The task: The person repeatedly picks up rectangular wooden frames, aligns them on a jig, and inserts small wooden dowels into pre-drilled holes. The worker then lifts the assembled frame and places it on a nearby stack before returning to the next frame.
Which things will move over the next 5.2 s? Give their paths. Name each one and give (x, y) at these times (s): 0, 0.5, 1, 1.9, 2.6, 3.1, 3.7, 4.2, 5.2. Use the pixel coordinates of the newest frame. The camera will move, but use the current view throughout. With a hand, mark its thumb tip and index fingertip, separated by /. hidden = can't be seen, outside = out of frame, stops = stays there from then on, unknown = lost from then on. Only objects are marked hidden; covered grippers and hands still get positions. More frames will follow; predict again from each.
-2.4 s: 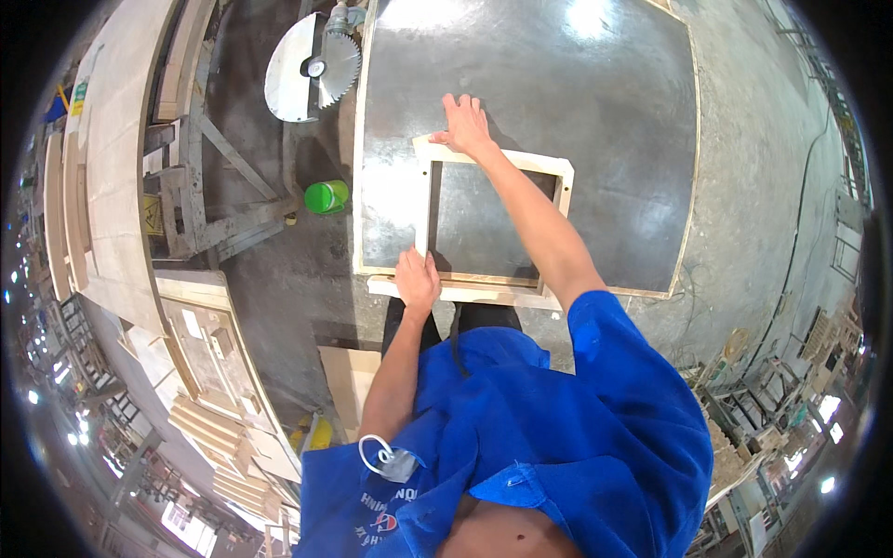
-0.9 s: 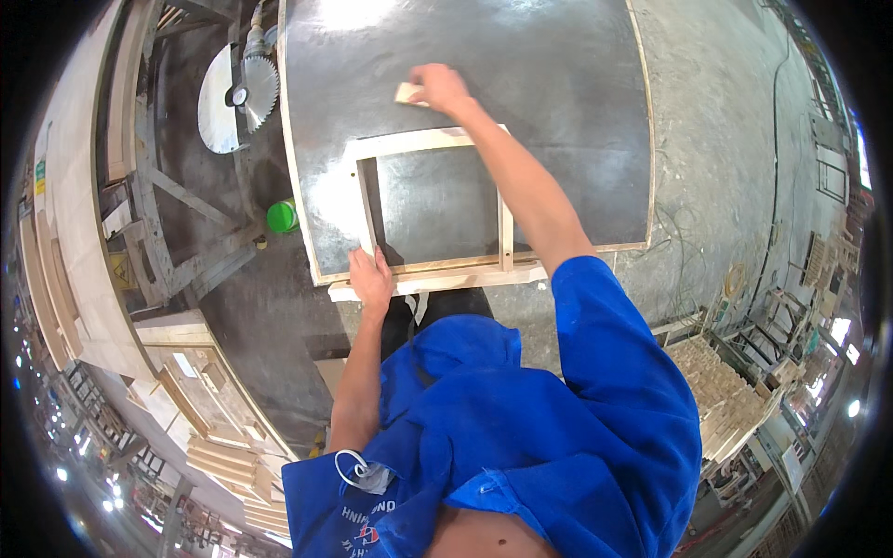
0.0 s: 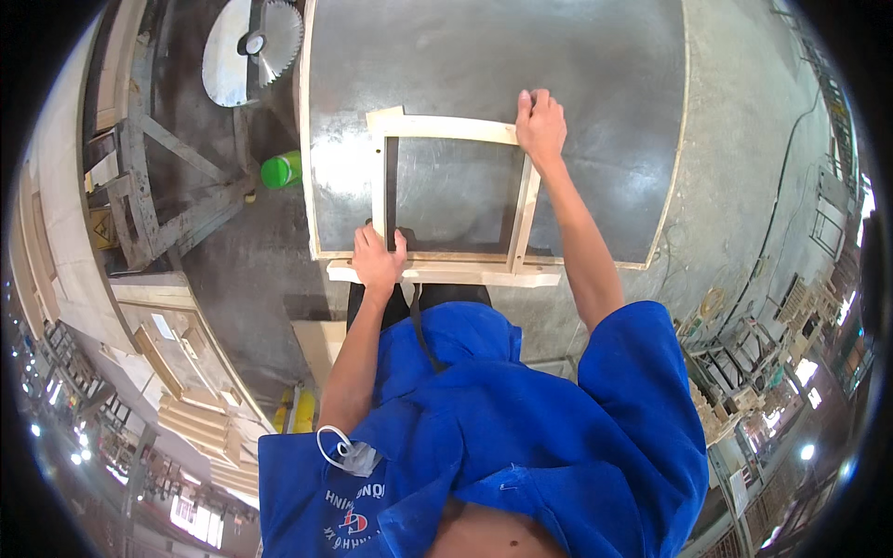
rectangular wooden chair frame: (453, 198) (460, 197) (452, 195) (451, 194) (424, 213) (160, 355) (194, 341) (199, 343) (194, 353)
small flat wooden block: (385, 117) (394, 105) (576, 94) (576, 94) (576, 94) (576, 94) hidden hidden hidden
left hand: (395, 233)/(376, 230) (390, 231)/(377, 227) (377, 150)/(366, 147) (389, 136)/(366, 124) (454, 303)/(439, 270) (212, 442)/(197, 430) (245, 396)/(246, 392) (249, 400)/(248, 398) (194, 375)/(198, 395)
right hand: (522, 97)/(534, 98) (407, 93)/(433, 61) (538, 124)/(552, 131) (525, 189)/(531, 196) (496, 272)/(498, 268) (184, 361)/(175, 338) (178, 331)/(173, 317) (185, 332)/(183, 317) (143, 359)/(158, 368)

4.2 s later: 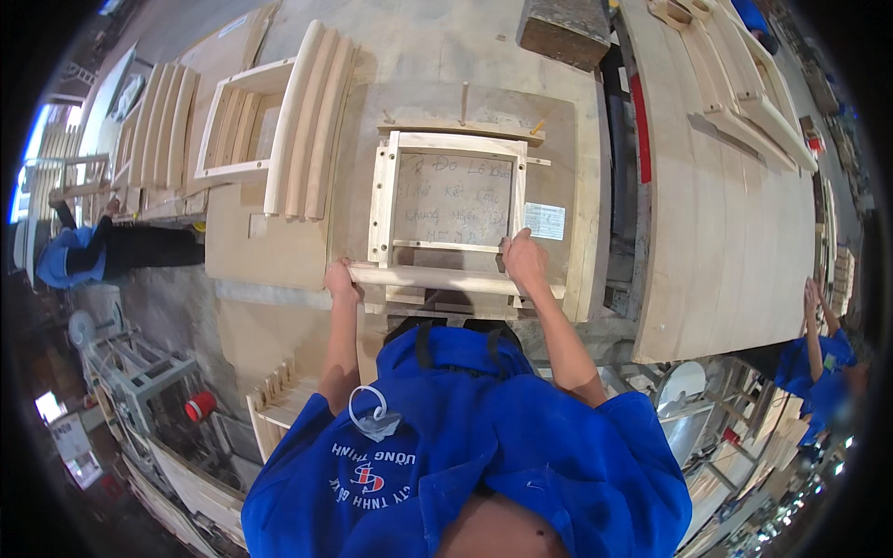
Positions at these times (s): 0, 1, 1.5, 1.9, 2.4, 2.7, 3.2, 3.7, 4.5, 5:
thin wooden dowel stick: (463, 103) (463, 103) (423, 189) (432, 176) (424, 186) (422, 182) (422, 186) (425, 182) (422, 183) (448, 201)
left hand: (345, 263)/(347, 261) (407, 184)/(364, 169) (407, 191)/(375, 178) (416, 191)/(378, 179) (410, 184)/(381, 180) (404, 182)/(380, 172) (404, 182)/(380, 165) (406, 180)/(381, 169) stops
right hand: (507, 240)/(523, 241) (492, 122)/(463, 142) (433, 210)/(434, 231) (436, 198)/(442, 213) (422, 191)/(415, 205) (417, 185)/(417, 198) (422, 182)/(414, 194) (419, 183)/(426, 189) (420, 188)/(412, 197) (450, 227)/(446, 237)

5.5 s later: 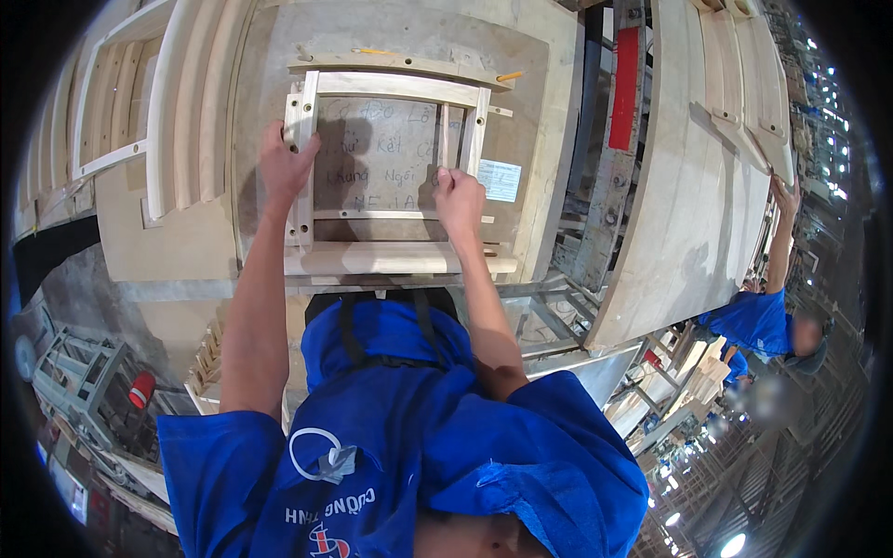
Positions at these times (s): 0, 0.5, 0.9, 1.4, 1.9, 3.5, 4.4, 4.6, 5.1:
rectangular wooden chair frame: (391, 170) (391, 170) (391, 170) (391, 170) (388, 162) (321, 109) (129, 69) (125, 75) (110, 94)
thin wooden dowel stick: (444, 142) (439, 133) (437, 130) (436, 128) (407, 99) hidden (422, 41) stops
left hand: (315, 136)/(291, 127) (316, 139)/(288, 127) (317, 138)/(288, 126) (316, 138)/(286, 124) (318, 135)/(292, 121) (380, 250)/(367, 222) (199, 22)/(180, 32) (198, 26)/(179, 32) (182, 105)/(138, 74)
right hand: (442, 168)/(443, 183) (439, 148)/(436, 158) (434, 143)/(438, 157) (439, 141)/(435, 153) (423, 134)/(420, 152) (583, 259)/(572, 266) (633, 260)/(651, 263) (629, 254)/(647, 257) (630, 251)/(648, 254)

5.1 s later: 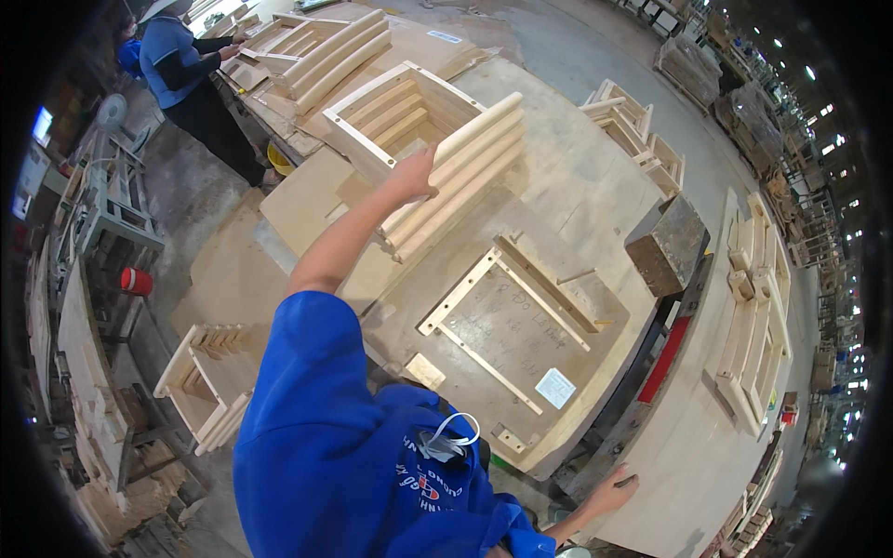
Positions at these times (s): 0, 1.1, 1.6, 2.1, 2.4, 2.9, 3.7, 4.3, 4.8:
left hand: (436, 192)/(434, 143) (402, 213)/(398, 199) (394, 221)/(376, 205) (394, 243)/(370, 218) (395, 245)/(370, 218) (348, 184)/(382, 188) (363, 181)/(382, 173) (367, 167)/(376, 172) (364, 167)/(377, 164)

